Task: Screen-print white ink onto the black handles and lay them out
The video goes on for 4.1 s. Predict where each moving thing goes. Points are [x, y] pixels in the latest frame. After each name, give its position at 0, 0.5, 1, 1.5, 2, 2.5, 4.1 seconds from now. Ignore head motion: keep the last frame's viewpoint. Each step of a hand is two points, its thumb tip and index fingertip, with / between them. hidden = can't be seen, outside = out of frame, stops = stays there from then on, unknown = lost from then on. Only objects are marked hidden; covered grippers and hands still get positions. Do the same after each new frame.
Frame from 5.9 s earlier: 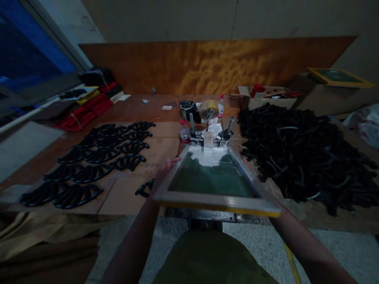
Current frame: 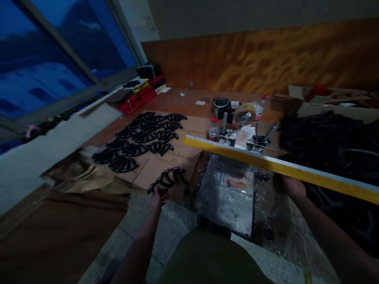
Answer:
aluminium screen-printing frame: [266, 160] [266, 160] [266, 160] [266, 160] [266, 160] [266, 160] [229, 193]
bunch of black handles: [170, 178] [170, 175] [171, 175] [168, 173] [170, 171] [168, 169] [151, 162]
left hand: [157, 187]/[167, 190] [162, 178]/[163, 185] [163, 180]/[161, 182] [166, 179]/[165, 178] [166, 176]/[167, 173] [178, 178]/[171, 171] [202, 170]/[205, 167]

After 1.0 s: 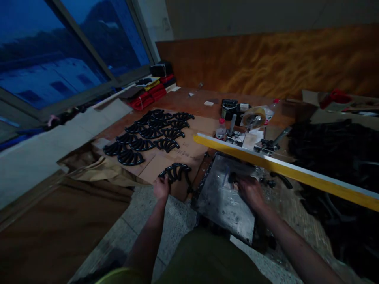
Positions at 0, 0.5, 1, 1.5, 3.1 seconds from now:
aluminium screen-printing frame: [272, 163] [272, 163] [272, 163] [272, 163] [232, 195]
bunch of black handles: [175, 172] [173, 170] [175, 169] [173, 166] [157, 158]
left hand: [167, 177]/[165, 179] [170, 175]/[170, 175] [171, 173]/[172, 170] [182, 176]/[176, 169] [207, 170]/[210, 167]
right hand: [239, 184]/[235, 182] [187, 182]/[185, 181] [185, 179]/[184, 177] [185, 177]/[182, 174] [274, 171]/[274, 161]

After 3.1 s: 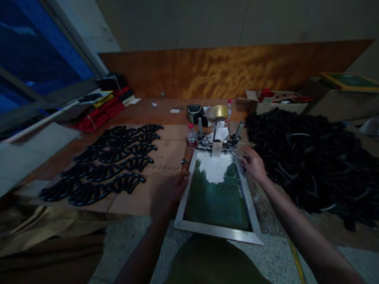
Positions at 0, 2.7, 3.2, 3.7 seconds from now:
aluminium screen-printing frame: [217, 192] [209, 158] [224, 154] [216, 191]
left hand: [187, 176]/[189, 172] [171, 192]/[166, 197] [178, 143]/[185, 148] [186, 179]/[189, 175]
right hand: [241, 158]/[240, 150] [268, 173]/[272, 169] [220, 179]/[216, 175] [240, 158]/[237, 151]

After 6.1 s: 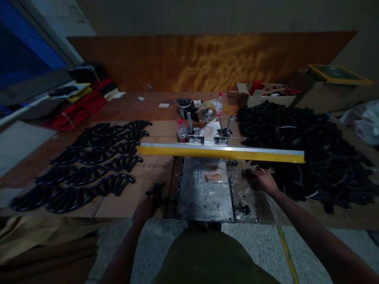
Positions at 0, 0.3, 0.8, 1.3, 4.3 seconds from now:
aluminium screen-printing frame: [218, 151] [218, 151] [208, 189] [207, 188] hidden
small squeegee: [209, 136] [209, 136] [209, 136] [203, 175] [207, 147]
black handle: [252, 174] [210, 171] hidden hidden [145, 199]
left hand: [153, 205]/[154, 199] [159, 155]/[165, 161] [176, 179]/[180, 175] [182, 184]/[181, 177] unknown
right hand: [255, 178]/[249, 175] [212, 176]/[208, 173] [234, 155]/[230, 147] [211, 175]/[208, 175] [228, 152]/[225, 143]

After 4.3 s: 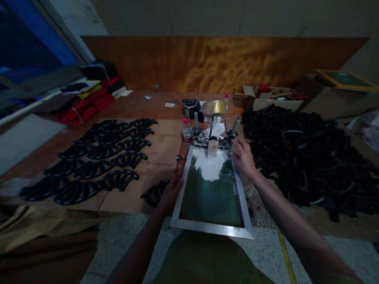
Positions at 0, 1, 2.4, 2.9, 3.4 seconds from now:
aluminium screen-printing frame: hidden [211, 188] [226, 152] [226, 152] [215, 187]
small squeegee: [213, 148] [210, 172] [215, 137] stops
right hand: [233, 154]/[231, 144] [215, 175]/[209, 171] [270, 173]/[265, 173] [217, 176]/[215, 173] [239, 159]/[236, 155]

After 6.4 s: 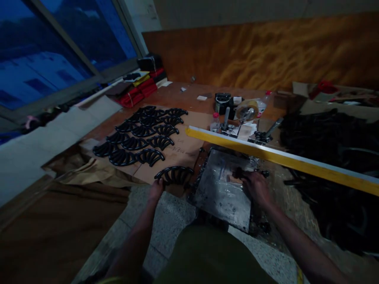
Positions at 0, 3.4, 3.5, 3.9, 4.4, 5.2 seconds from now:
aluminium screen-printing frame: [266, 153] [233, 191] [230, 190] [227, 188] [228, 189] [243, 168]
small squeegee: [245, 133] [245, 133] [245, 133] [244, 154] [233, 173] [246, 138]
left hand: [162, 179]/[162, 182] [204, 159]/[208, 160] [205, 166]/[207, 162] [206, 170]/[207, 165] [206, 169]/[206, 166] [202, 141]/[210, 146]
right hand: [246, 179]/[243, 175] [272, 163]/[268, 156] [259, 157]/[260, 147] [244, 161]/[243, 159] [239, 179]/[233, 176] [277, 152]/[275, 150]

